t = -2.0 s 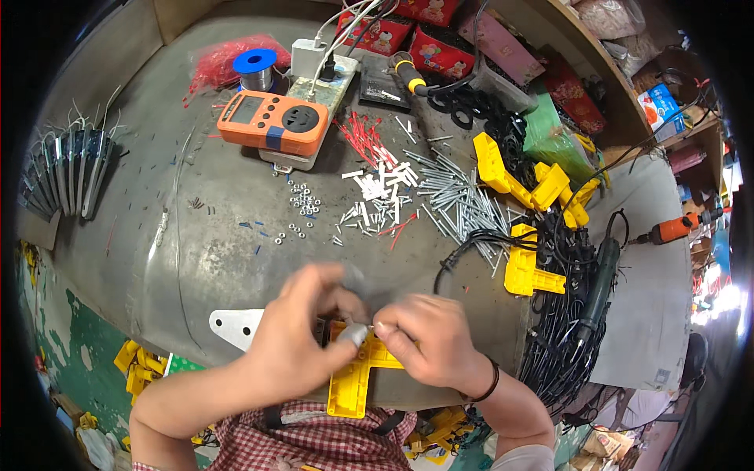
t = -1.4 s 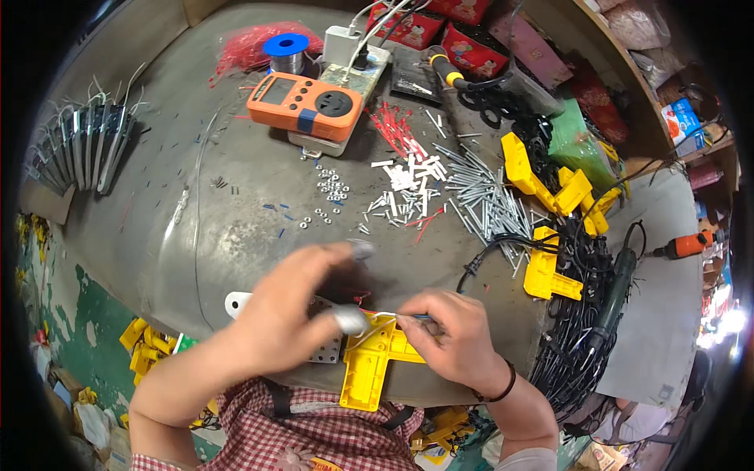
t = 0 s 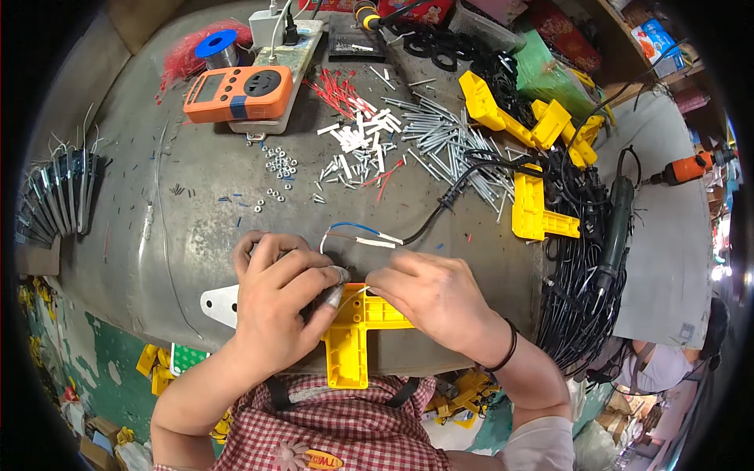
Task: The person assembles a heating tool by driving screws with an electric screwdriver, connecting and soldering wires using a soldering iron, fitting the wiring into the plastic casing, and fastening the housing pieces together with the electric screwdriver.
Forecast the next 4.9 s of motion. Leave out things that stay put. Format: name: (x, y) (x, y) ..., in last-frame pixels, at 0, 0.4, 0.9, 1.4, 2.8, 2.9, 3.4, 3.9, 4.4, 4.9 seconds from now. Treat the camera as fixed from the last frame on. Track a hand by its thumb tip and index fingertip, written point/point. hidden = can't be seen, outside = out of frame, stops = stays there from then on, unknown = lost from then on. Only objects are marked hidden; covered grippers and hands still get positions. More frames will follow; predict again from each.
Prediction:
black power cord: (464, 179) (464, 179) (464, 179) (458, 176) (460, 177) (463, 172) (462, 181) (468, 185) (448, 193) (448, 193)
thin strand of solder wire: (164, 241) (164, 241) (164, 241) (164, 241) (164, 241) (164, 241) (164, 241) (164, 241) (162, 253) (160, 263)
left hand: (329, 298)/(332, 278) (330, 305)/(336, 283) (334, 309)/(333, 293) (335, 305)/(337, 286) (332, 307)/(332, 289) (336, 307)/(337, 285) (334, 295)/(338, 266) (339, 301)/(325, 244) (341, 308)/(343, 276) (179, 333)/(181, 319)
right hand: (384, 294)/(384, 282) (374, 298)/(380, 287) (379, 268)/(383, 252) (379, 292)/(376, 268) (365, 296)/(365, 281) (365, 294)/(365, 280) (377, 296)/(382, 281) (367, 286)/(364, 270) (371, 280)/(374, 267) (376, 227)/(386, 203)

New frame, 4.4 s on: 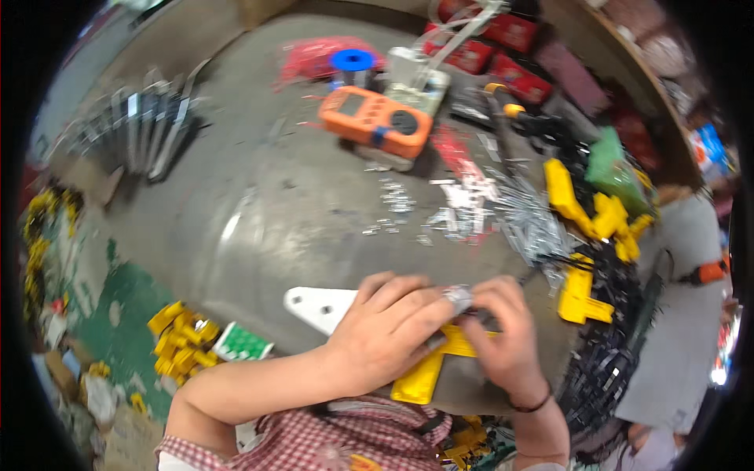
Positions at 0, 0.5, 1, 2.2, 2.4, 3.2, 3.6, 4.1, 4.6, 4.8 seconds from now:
black and yellow soldering iron: (504, 99) (504, 99) (502, 104) (561, 195) (553, 192) (555, 207) (545, 210) (546, 202) (552, 201) (560, 200)
thin strand of solder wire: (266, 236) (255, 243) (257, 245) (452, 279) (449, 276) (448, 311) (445, 314) (448, 310) stops
left hand: (432, 335)/(452, 310) (245, 313)/(252, 301) (237, 307)/(246, 299) (415, 277)/(438, 249) (414, 276)/(433, 245) (415, 310)/(428, 284) (412, 314)/(428, 282) (416, 309)/(435, 281) (417, 308)/(430, 278) (417, 310)/(429, 277)
right hand: (461, 319)/(467, 310) (481, 278)/(492, 262) (485, 111)/(498, 93) (577, 147)/(563, 165) (567, 146)/(555, 163) (568, 156)/(556, 182) (558, 159)/(546, 182) (555, 153)/(544, 174) (565, 151)/(553, 173) (576, 151)/(562, 172)

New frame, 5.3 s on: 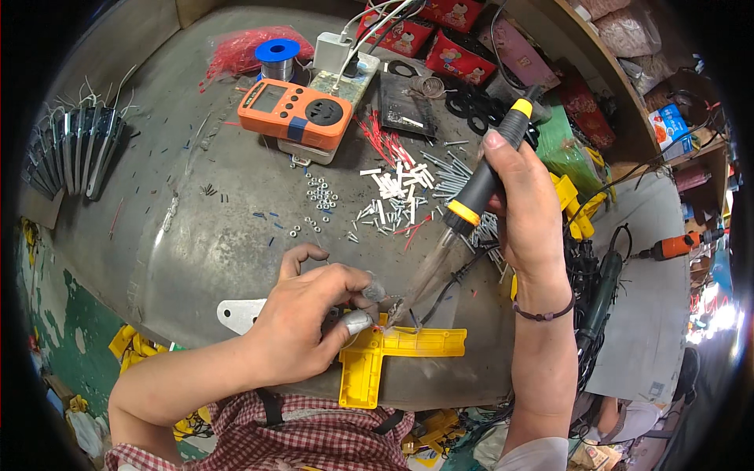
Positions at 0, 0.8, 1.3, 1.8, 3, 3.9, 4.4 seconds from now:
heating tool with yellow casing and metal plate: (362, 344) (359, 343) (314, 330) (303, 330) (299, 327) (301, 324) (302, 320)
black power cord: (475, 259) (475, 259) (475, 259) (475, 259) (467, 257) (447, 261) (456, 263)
black and yellow soldering iron: (476, 192) (537, 135) (495, 100) (448, 87) (447, 78) stops
thin strand of solder wire: (377, 326) (177, 216) stops
left hand: (351, 321)/(367, 289) (312, 380)/(316, 303) (261, 354)/(275, 280) (252, 356)/(262, 282) (317, 308)/(324, 290) (306, 319)/(321, 293) (325, 330)/(323, 306)
right hand: (495, 130)/(481, 156) (552, 143)/(553, 136) (480, 102)/(503, 96) (439, 98)/(454, 81) (367, 302)/(367, 295) (358, 316)/(364, 300) (376, 334)/(377, 315)

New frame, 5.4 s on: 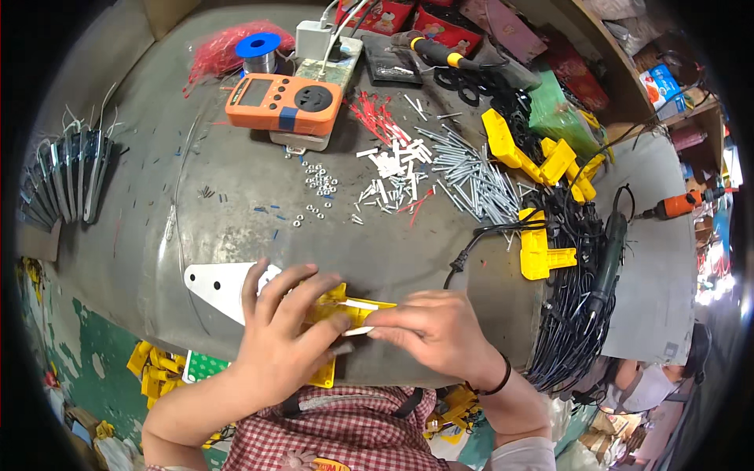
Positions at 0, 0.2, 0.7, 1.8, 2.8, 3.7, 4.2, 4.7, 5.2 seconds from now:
heating tool with yellow casing and metal plate: (318, 312) (318, 305) (317, 303) (323, 303) (318, 298) (327, 311) (332, 310) (323, 286) (347, 312)
black power cord: (474, 239) (484, 226) (496, 227) stops
small green-handled screwdriver: hidden hidden hidden (482, 266) (441, 277) (446, 314) (389, 315) (417, 258) (437, 211)
left hand: (328, 337)/(332, 324) (317, 356)/(324, 338) (311, 330)/(321, 321) (310, 317)/(312, 292) (306, 301)/(316, 269) (330, 355)/(337, 323) (337, 362)/(338, 334) (432, 320)/(426, 281) (363, 332)/(316, 267)
right hand: (379, 335)/(381, 323) (374, 300)/(379, 280) (500, 185)/(498, 167) (536, 257)/(498, 270) (484, 246)/(455, 272) (476, 285)/(412, 334) (383, 287)/(366, 332) (335, 297)/(332, 306) (460, 177)/(418, 176)

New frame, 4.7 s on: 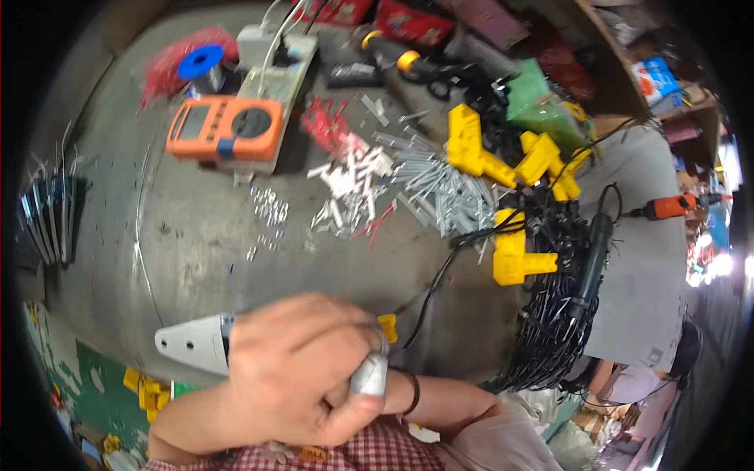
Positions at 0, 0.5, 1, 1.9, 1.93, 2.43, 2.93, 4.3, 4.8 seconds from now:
heating tool with yellow casing and metal plate: (277, 344) (304, 366) (290, 355) (304, 344) (306, 344) (307, 338) (307, 344) (303, 336) (312, 336)
black power cord: (457, 247) (457, 247) (475, 299) (490, 326) (484, 328) (468, 330) (470, 329) (497, 289) (497, 289)
yellow T-shaped casing cover: (516, 257) (516, 257) (516, 257) (516, 257) (516, 257) (516, 257) (516, 257) (447, 358) (490, 377)
small green-handled screwdriver: (375, 304) (397, 247) (455, 117) stops
left hand: (381, 396)/(373, 358) (318, 393)/(262, 335) (321, 388)/(307, 340) (324, 386)/(354, 345) (324, 389)/(352, 348) (328, 401)/(354, 368) (308, 405)/(316, 380) (309, 408)/(313, 376) (312, 410)/(318, 377)
right hand: (288, 358)/(289, 360) (413, 247)/(368, 229) (443, 342)/(442, 326) (394, 371)/(394, 338) (375, 374)/(372, 339) (356, 360)/(348, 351) (347, 357)/(331, 343) (477, 360)/(478, 328) (428, 379)/(436, 338)

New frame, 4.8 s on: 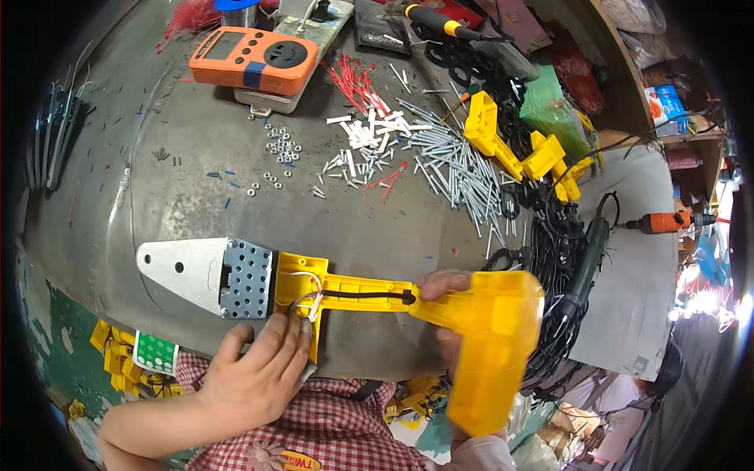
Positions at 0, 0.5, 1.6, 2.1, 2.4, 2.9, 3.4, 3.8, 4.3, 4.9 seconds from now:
heating tool with yellow casing and metal plate: (299, 286) (294, 287) (325, 291) (325, 291) (325, 291) (325, 291) (327, 290) (325, 293) (319, 298) (319, 298)
yellow T-shaped casing cover: (492, 333) (339, 329) (336, 306) (336, 306) (336, 306) (336, 306) (335, 305) (333, 308) (335, 319) (335, 319)
small silver screw: hidden hidden hidden hidden hidden (314, 187) (314, 187) (314, 187) (334, 175) hidden
small silver screw: hidden hidden hidden hidden hidden (357, 187) (357, 187) (357, 187) (377, 182) hidden
left hand: (288, 372)/(301, 332) (285, 375)/(291, 345) (343, 283)/(352, 246) (302, 206)/(323, 183) (288, 198)/(310, 174) (306, 392)/(312, 360) (314, 385)/(346, 371) (341, 328)/(330, 258) (298, 207)/(316, 194) (390, 295)/(415, 260)
right hand: (423, 338)/(435, 290) (363, 323)/(369, 275) (381, 194)/(379, 183) (353, 190)/(348, 181) (366, 264)/(368, 243) (355, 389)/(352, 375) (369, 298)/(361, 278) (355, 254)/(347, 202) (389, 200)/(390, 186) (413, 316)/(417, 302)

